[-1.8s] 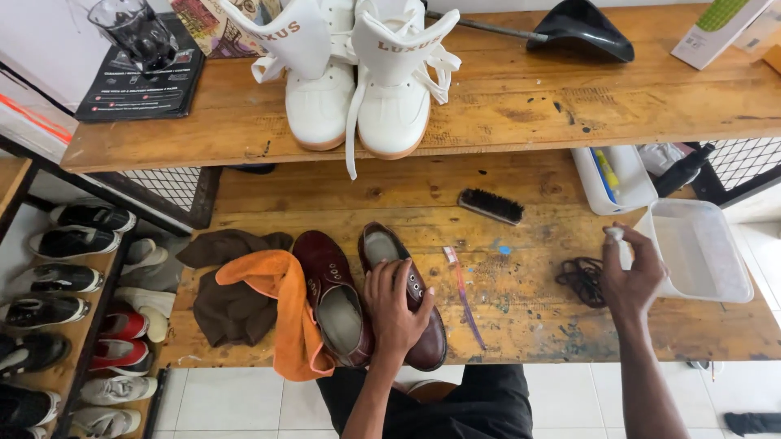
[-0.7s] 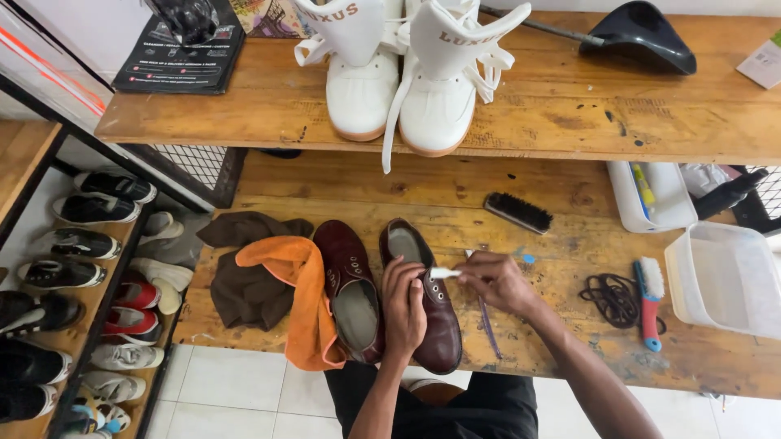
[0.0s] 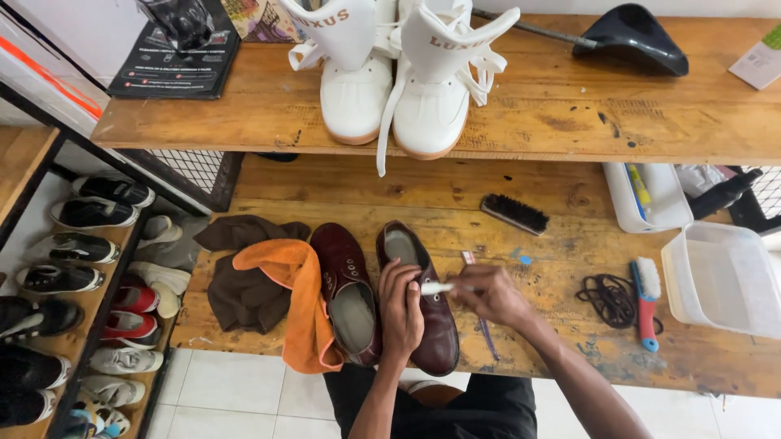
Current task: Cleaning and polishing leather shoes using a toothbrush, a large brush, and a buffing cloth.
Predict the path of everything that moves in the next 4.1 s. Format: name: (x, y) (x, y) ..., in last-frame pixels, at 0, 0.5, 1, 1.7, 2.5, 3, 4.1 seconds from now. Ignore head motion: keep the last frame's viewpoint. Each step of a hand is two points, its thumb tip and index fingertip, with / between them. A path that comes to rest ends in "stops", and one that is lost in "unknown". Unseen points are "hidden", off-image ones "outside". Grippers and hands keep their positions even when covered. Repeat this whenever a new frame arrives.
white toothbrush: (449, 288) (466, 267) (468, 346) (441, 341) (430, 327) (425, 326) (405, 308)
left hand: (409, 282)/(422, 275) (411, 284)/(421, 276) (425, 291)/(420, 270) (388, 309)/(366, 285) (389, 315)/(384, 292) stops
right hand: (449, 294)/(440, 289) (470, 277)/(468, 270) (472, 351)/(470, 341) (449, 360)/(443, 341) (442, 357)/(434, 334) (439, 359)/(429, 336) (418, 335)/(409, 320)

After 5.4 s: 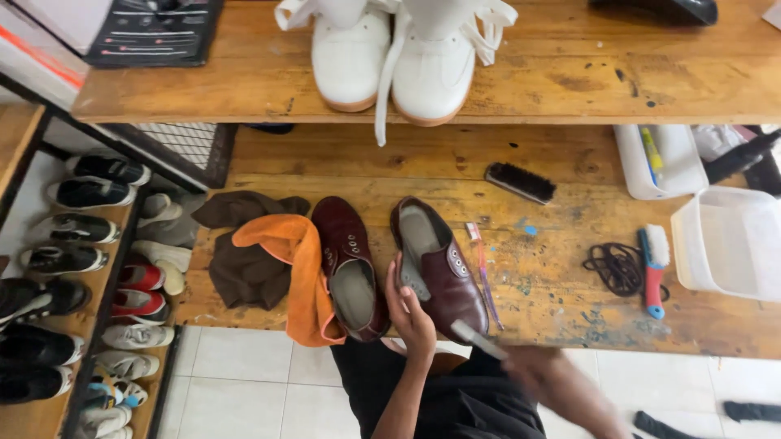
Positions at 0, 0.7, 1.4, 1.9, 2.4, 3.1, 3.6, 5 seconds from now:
burgundy leather shoe: (439, 268) (440, 269) (441, 270) (439, 270) (456, 265) (473, 321) (483, 330) (492, 330)
white toothbrush: (486, 344) (669, 284) (668, 297) stops
pink and purple toothbrush: (484, 277) (484, 277) (479, 275) (480, 290) (499, 284) (547, 312) (525, 276) (511, 293)
left hand: (403, 290)/(393, 263) (472, 293)/(427, 255) (471, 293)/(428, 256) (410, 286)/(392, 259) (409, 282)/(397, 254) (447, 295)/(453, 272) (462, 306)/(458, 257) (478, 315)/(461, 259)
right hand: (510, 366)/(502, 361) (633, 292)/(647, 270) (485, 281)/(491, 280) (452, 323)/(483, 274) (477, 325)/(491, 268) (544, 319)/(537, 304) (525, 281)/(537, 284) (511, 300)/(518, 310)

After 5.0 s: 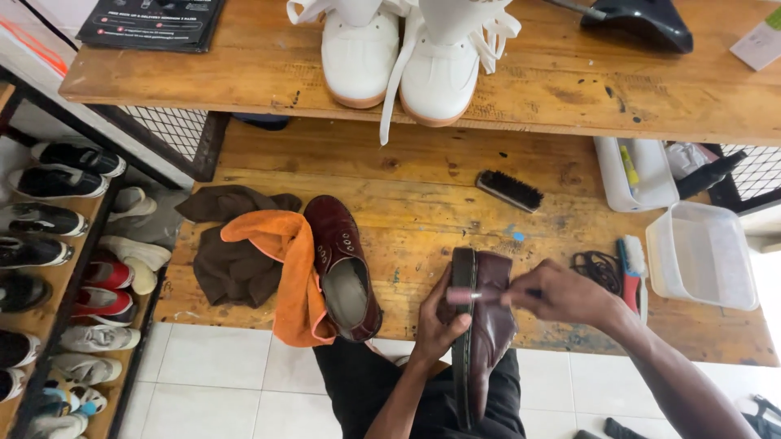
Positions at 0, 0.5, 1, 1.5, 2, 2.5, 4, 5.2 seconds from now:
burgundy leather shoe: (481, 332) (483, 334) (483, 335) (484, 336) (482, 336) (482, 336) (481, 338) (505, 365)
pink and purple toothbrush: (503, 295) (513, 275) (519, 293) (524, 293) (522, 279) (514, 271) (536, 274) (554, 394)
left hand: (468, 317)/(452, 262) (475, 316)/(463, 265) (475, 319)/(460, 267) (473, 318)/(456, 267) (471, 319)/(452, 266) (473, 318)/(452, 264) (469, 323)/(450, 268) (490, 338)/(481, 289)
right hand: (501, 303)/(507, 312) (510, 279)/(519, 297) (519, 298)/(518, 308) (524, 304)/(527, 312) (518, 293)/(526, 303) (513, 279)/(523, 292) (516, 292)/(522, 301) (516, 388)/(540, 394)

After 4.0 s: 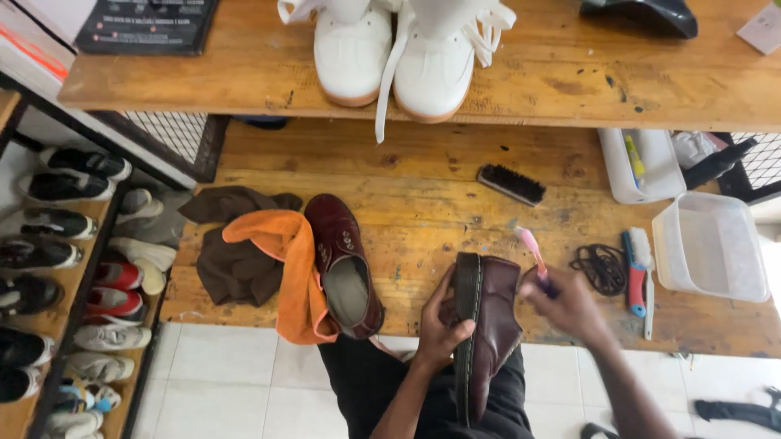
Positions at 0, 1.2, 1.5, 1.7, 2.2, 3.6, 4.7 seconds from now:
burgundy leather shoe: (486, 334) (509, 362) (512, 359) (506, 350) (500, 393) (489, 337) (495, 340)
pink and purple toothbrush: (541, 268) (560, 390) (563, 387) (539, 404) (653, 382) (509, 317) (519, 280)
left hand: (473, 319)/(454, 264) (493, 335)/(484, 285) (473, 319)/(486, 274) (471, 340)/(473, 282) (499, 436)/(490, 328) (491, 388)/(474, 293) (506, 382)/(482, 298)
right hand: (521, 287)/(528, 296) (521, 384)/(545, 390) (524, 379)/(544, 388) (507, 388)/(518, 388) (619, 398)/(609, 369) (497, 284)/(526, 299) (514, 250)/(543, 271)

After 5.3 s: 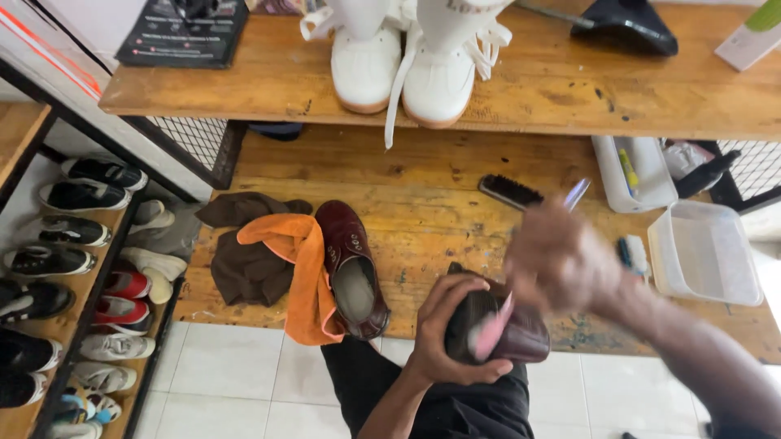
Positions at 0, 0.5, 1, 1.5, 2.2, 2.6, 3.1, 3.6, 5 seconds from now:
burgundy leather shoe: (498, 322) (499, 321) (504, 320) (502, 321) (505, 321) (473, 332) (462, 366) (477, 316) (446, 305)
pink and purple toothbrush: (517, 287) (530, 230) (527, 250) (523, 286) (535, 284) (523, 237) (485, 325) (516, 311) (720, 254)
left hand: (508, 361)/(485, 286) (512, 361)/(487, 285) (519, 358)/(493, 282) (512, 362)/(488, 284) (514, 366)/(478, 272) (460, 380)/(443, 304) (367, 314)/(416, 283) (407, 322)/(430, 266) (425, 309)/(432, 287)
right hand: (511, 266)/(529, 277) (529, 199)/(556, 224) (521, 220)/(549, 242) (514, 258)/(541, 275) (526, 254)/(551, 278) (531, 242)/(527, 261) (529, 343)/(454, 321) (517, 357)/(493, 299) (733, 272)/(724, 247)

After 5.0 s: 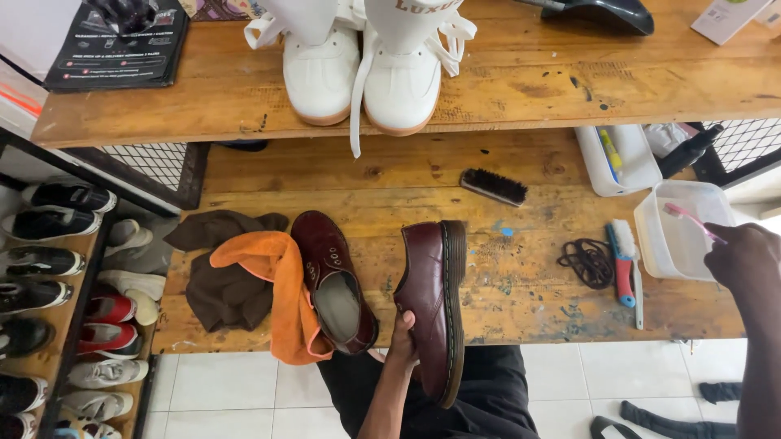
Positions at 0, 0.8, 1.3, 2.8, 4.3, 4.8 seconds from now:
burgundy leather shoe: (433, 307) (434, 307) (443, 308) (437, 304) (450, 307) (452, 309)
pink and purple toothbrush: (705, 229) (684, 230) (516, 278) (503, 286) (513, 229) (517, 239)
left hand: (412, 314)/(419, 290) (412, 317)/(417, 294) (411, 317)/(417, 292) (412, 304)/(428, 281) (425, 306)/(441, 271) (423, 305)/(422, 273)
right hand: (720, 247)/(709, 222) (701, 242)/(696, 235) (524, 284)/(512, 280) (506, 290)/(493, 297) (510, 224)/(515, 244) (514, 232)/(519, 255)

